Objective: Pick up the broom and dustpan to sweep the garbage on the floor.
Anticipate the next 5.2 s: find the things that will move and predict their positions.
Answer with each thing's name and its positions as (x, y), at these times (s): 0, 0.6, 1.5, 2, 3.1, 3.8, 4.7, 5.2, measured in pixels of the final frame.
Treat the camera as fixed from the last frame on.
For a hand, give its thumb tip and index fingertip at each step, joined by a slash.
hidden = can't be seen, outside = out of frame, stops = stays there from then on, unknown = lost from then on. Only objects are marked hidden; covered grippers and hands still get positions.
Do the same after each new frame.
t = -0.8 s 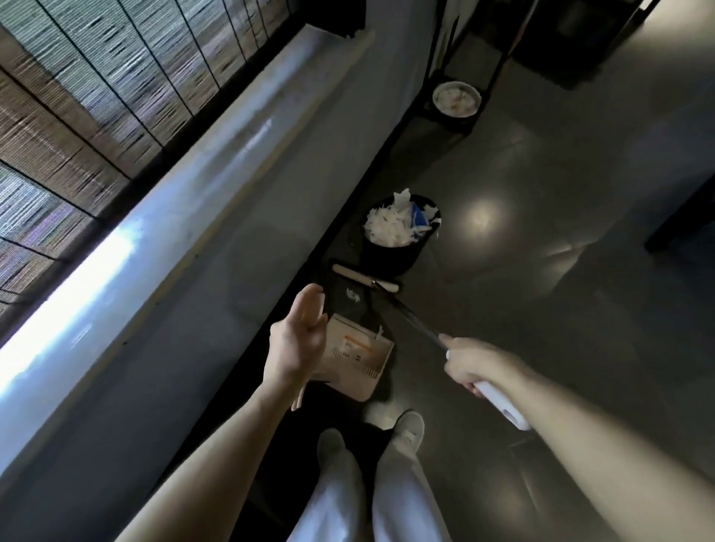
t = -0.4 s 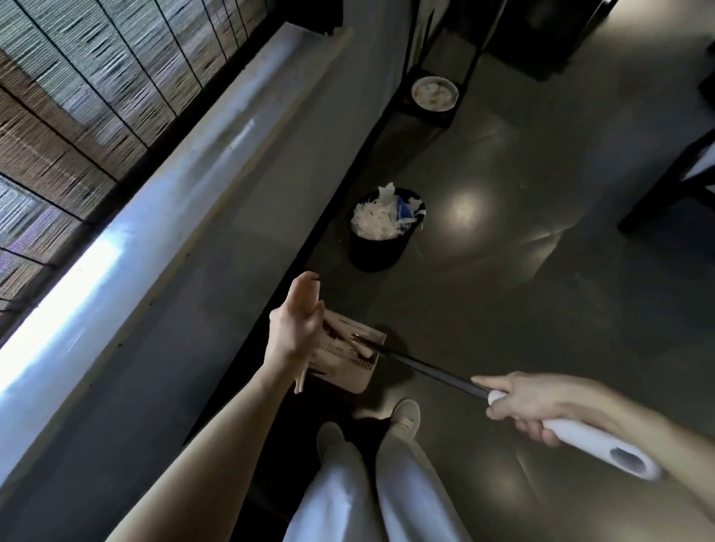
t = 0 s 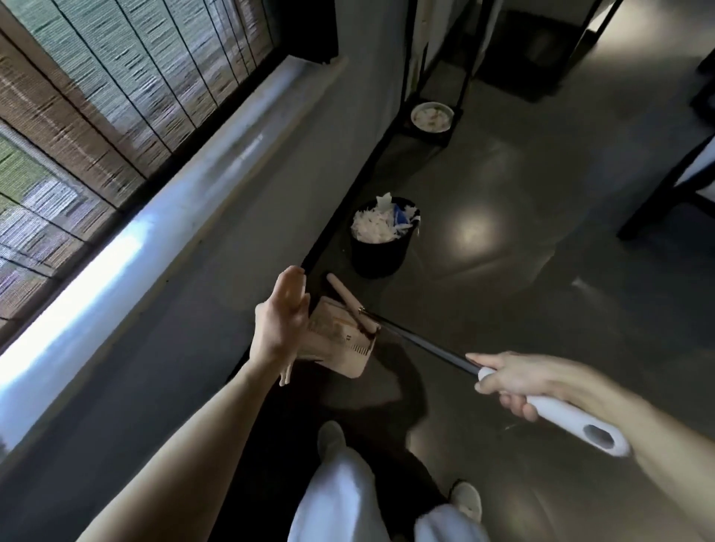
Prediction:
broom with white grip and metal pole: (447, 355) (589, 367) (710, 280) (682, 330) outside outside (468, 214) (390, 162)
beige long-handled dustpan: (335, 339) (430, 423) (459, 218) (460, 222) (484, 207) (608, 353) (403, 362) (339, 248)
left hand: (303, 296)/(307, 274) (326, 368)/(328, 331) (527, 318)/(520, 258) (518, 363)/(475, 319) (483, 412)/(478, 342) (654, 407)/(588, 249) (334, 219)/(330, 193) (297, 189)/(293, 160)
right hand: (481, 387)/(463, 353) (641, 412)/(601, 361) outside outside/(690, 334) outside outside (442, 137)/(473, 30) (362, 102)/(364, 16)

